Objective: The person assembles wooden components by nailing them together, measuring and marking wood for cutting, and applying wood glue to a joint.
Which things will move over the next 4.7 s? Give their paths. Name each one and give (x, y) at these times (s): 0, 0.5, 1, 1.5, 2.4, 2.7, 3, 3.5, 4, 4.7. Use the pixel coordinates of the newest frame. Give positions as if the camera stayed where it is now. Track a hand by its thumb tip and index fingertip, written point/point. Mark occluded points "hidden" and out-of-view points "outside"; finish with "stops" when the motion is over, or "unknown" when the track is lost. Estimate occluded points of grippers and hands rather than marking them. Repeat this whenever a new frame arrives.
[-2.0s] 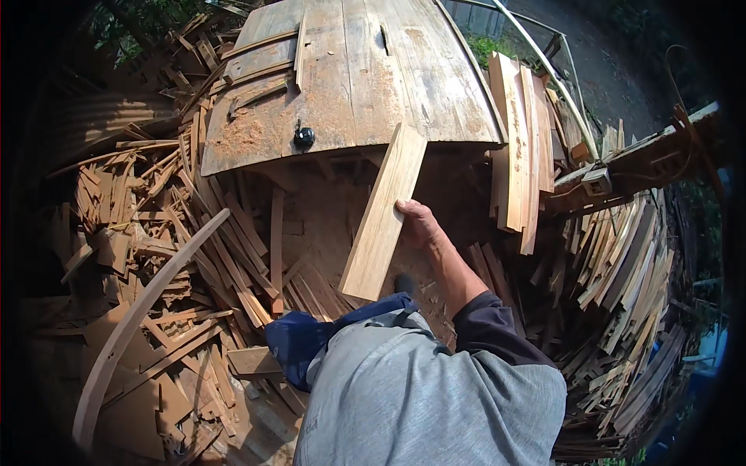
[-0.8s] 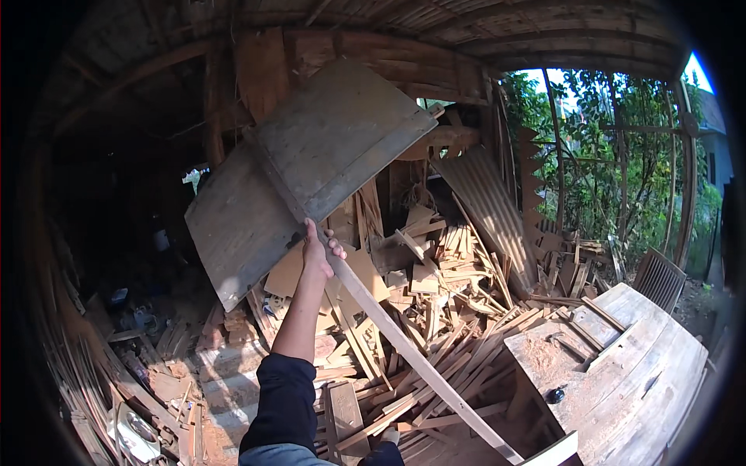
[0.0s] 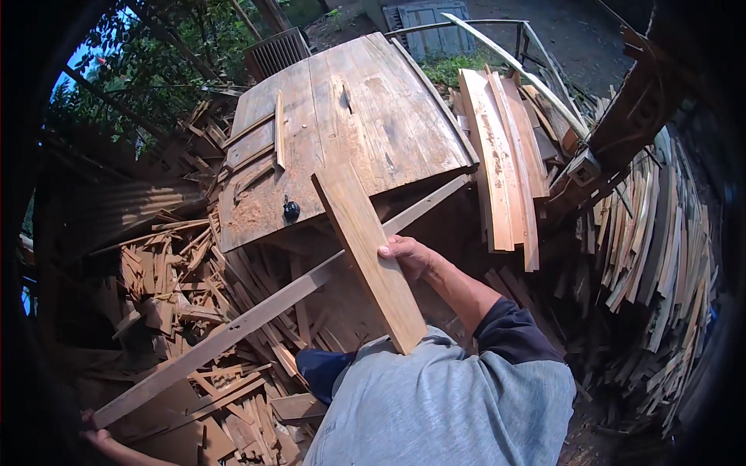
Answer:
short light wooden plank: (371, 256) (346, 210) (286, 165) (400, 86) (530, 97) (512, 108) (506, 111) (500, 108) (433, 129) (408, 138)
grey plywood saw sled with long rail: (117, 408) (79, 371) (151, 286) (286, 171) (439, 140) (422, 149) (417, 154) (415, 147) (406, 135) (406, 135)
right hand: (382, 249)/(366, 258) (347, 202)/(331, 217) (286, 143)/(273, 146) (418, 69)/(407, 69) (540, 89)/(533, 92) (521, 100)/(516, 103) (516, 104)/(510, 106) (508, 102)/(503, 105) (449, 132)/(444, 134) unknown

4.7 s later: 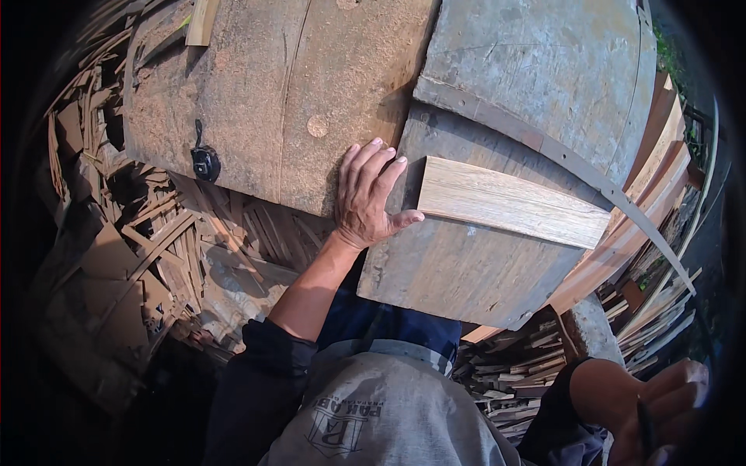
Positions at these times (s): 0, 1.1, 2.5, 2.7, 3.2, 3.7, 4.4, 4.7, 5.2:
short light wooden plank: (515, 205) (513, 198) (510, 205) (516, 207) (503, 163) (504, 161) (502, 161) (496, 157) (485, 134)
black pen: hidden (484, 213) (583, 274) (580, 274) (566, 239) (569, 236) (576, 227) (567, 227) (557, 381)
left hand: (427, 216)/(406, 158) (420, 215)/(419, 182) (421, 214)/(415, 171) (460, 255)/(478, 211) (494, 202)/(538, 136) (508, 206)/(543, 137) (511, 207)/(544, 135) (505, 201)/(541, 132) (491, 173)/(527, 117)

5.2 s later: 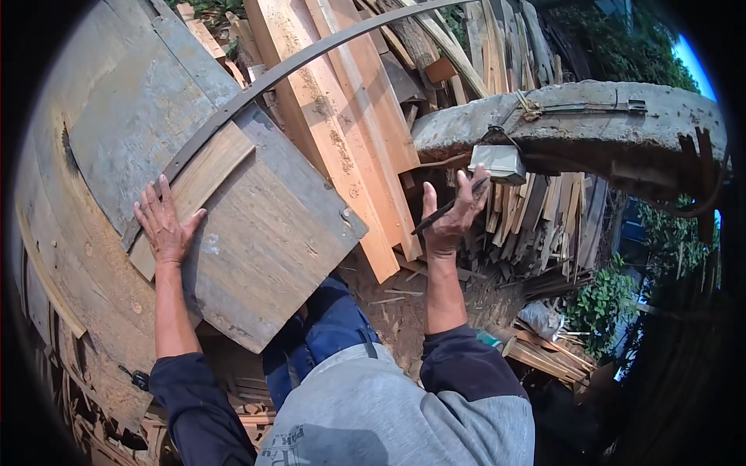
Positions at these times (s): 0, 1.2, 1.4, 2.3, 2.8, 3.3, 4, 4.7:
short light wooden plank: (192, 196) (187, 172) (180, 158) (175, 149) stops
grey plywood saw sled with long rail: (192, 157) (177, 150) (176, 132) (179, 126) (180, 129) (196, 126) (162, 132) (151, 129)
black pen: (449, 207) (328, 126) (300, 69) hidden hidden hidden hidden (265, 115)
left hand: (203, 209)/(164, 174) (206, 178)/(163, 147) (193, 160)/(157, 133) (186, 149)/(159, 129) (185, 151)/(158, 131) unknown
right hand: (430, 186)/(463, 173) (309, 119)/(315, 110) (283, 62)/(277, 72) (261, 56)/(257, 61) (263, 60)/(262, 59) (260, 61)/(260, 61) (236, 100)/(248, 90) (246, 117)/(258, 107)

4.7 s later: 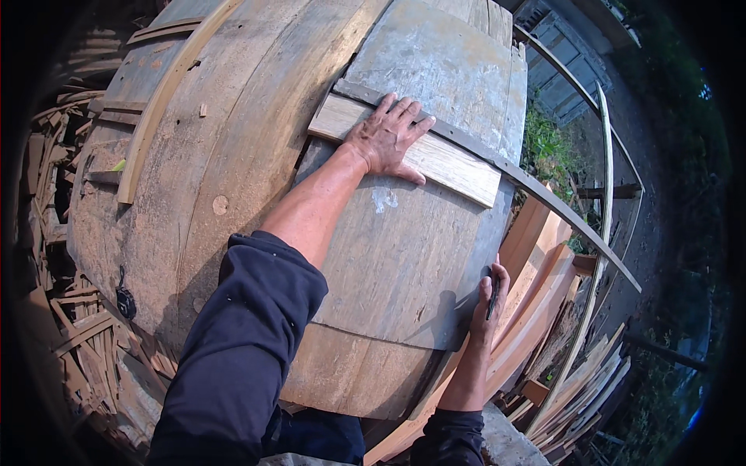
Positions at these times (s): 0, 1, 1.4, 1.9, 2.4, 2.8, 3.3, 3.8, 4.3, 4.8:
short light wooden plank: (408, 150) (411, 153) (380, 266) (374, 243) (384, 256) (362, 301) (244, 398) (340, 428) (314, 421) (234, 432)
grey plywood saw sled with long rail: (429, 126) (430, 129) (400, 244) (412, 234) (412, 234) (412, 234) (412, 234) hidden hidden hidden
black pen: (493, 294) (478, 297) (440, 373) hidden hidden hidden (250, 464) outside outside hidden
left hand: (421, 181)/(429, 117) (419, 184)/(428, 120) (390, 294)/(405, 235) (298, 239)/(263, 213) (305, 278)/(286, 247) (342, 327)/(330, 293) (264, 411)/(258, 407) (328, 426)/(340, 424) (306, 423)/(322, 423) (234, 434)/(239, 431)
right hand: (487, 278)/(495, 264) (473, 282)/(489, 275) (441, 353)/(450, 347) (460, 436)/(453, 423) (468, 432)/(474, 421) (449, 411)/(451, 400) (239, 463)/(237, 449) outside outside outside

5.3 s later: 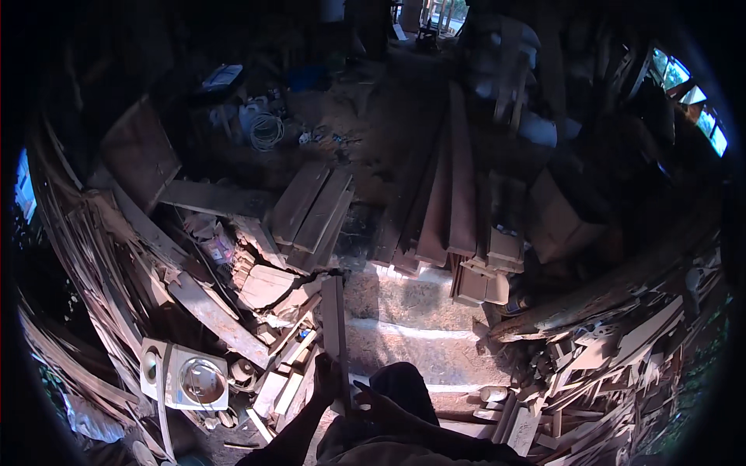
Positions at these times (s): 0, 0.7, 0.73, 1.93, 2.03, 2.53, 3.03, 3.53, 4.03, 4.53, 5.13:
short light wooden plank: (336, 340) (383, 123) (391, 113) (426, 47) (423, 47) (428, 32) (429, 26) (428, 20) (425, 12) (415, 3) (417, 5)
left hand: (341, 361)/(336, 360) (366, 88)/(384, 100) (373, 79)/(391, 92) (408, 47)/(408, 51) (407, 48)/(408, 50) (421, 35)/(426, 39) (427, 27)/(429, 31) (424, 23)/(426, 26) (425, 12)/(421, 14) (418, 0)/(414, 1) (417, 4)/(415, 5)
right hand: (358, 402)/(361, 376) (416, 174)/(399, 175) (422, 157)/(403, 160) (454, 45)/(445, 49) (451, 44)/(447, 50) (440, 31)/(436, 26) (438, 26)/(437, 25) (437, 17)/(434, 18) (433, 11)/(428, 15) (423, 9)/(419, 11) (440, 27)/(436, 30)

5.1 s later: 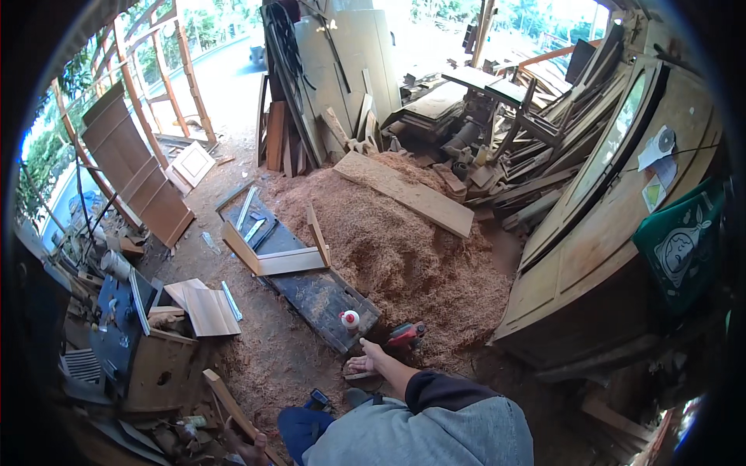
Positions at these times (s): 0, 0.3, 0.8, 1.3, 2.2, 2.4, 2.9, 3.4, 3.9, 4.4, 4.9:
short light wooden plank: (239, 414) (233, 346) (217, 314) (226, 327) (261, 292) stops
red and white glue bottle: (350, 320) (350, 320) (356, 324) (356, 328) (261, 194) (252, 196) (266, 203) (272, 207) (258, 206) (263, 216) (276, 217)
left hand: (254, 432)/(229, 417) (239, 365)/(228, 342) (219, 321)/(222, 305) (227, 340)/(230, 319) (237, 318)/(263, 286) (237, 319)/(263, 286) (235, 320)/(262, 287) stops
right hand: (361, 337)/(360, 353) (371, 321)/(368, 337) (375, 323)/(361, 325) (366, 322)/(358, 321) (262, 220)/(283, 184) (246, 224)/(269, 191) (256, 225)/(279, 202) (262, 228)/(282, 209) (251, 224)/(269, 208) (256, 238)/(277, 216) (269, 233)/(287, 217)

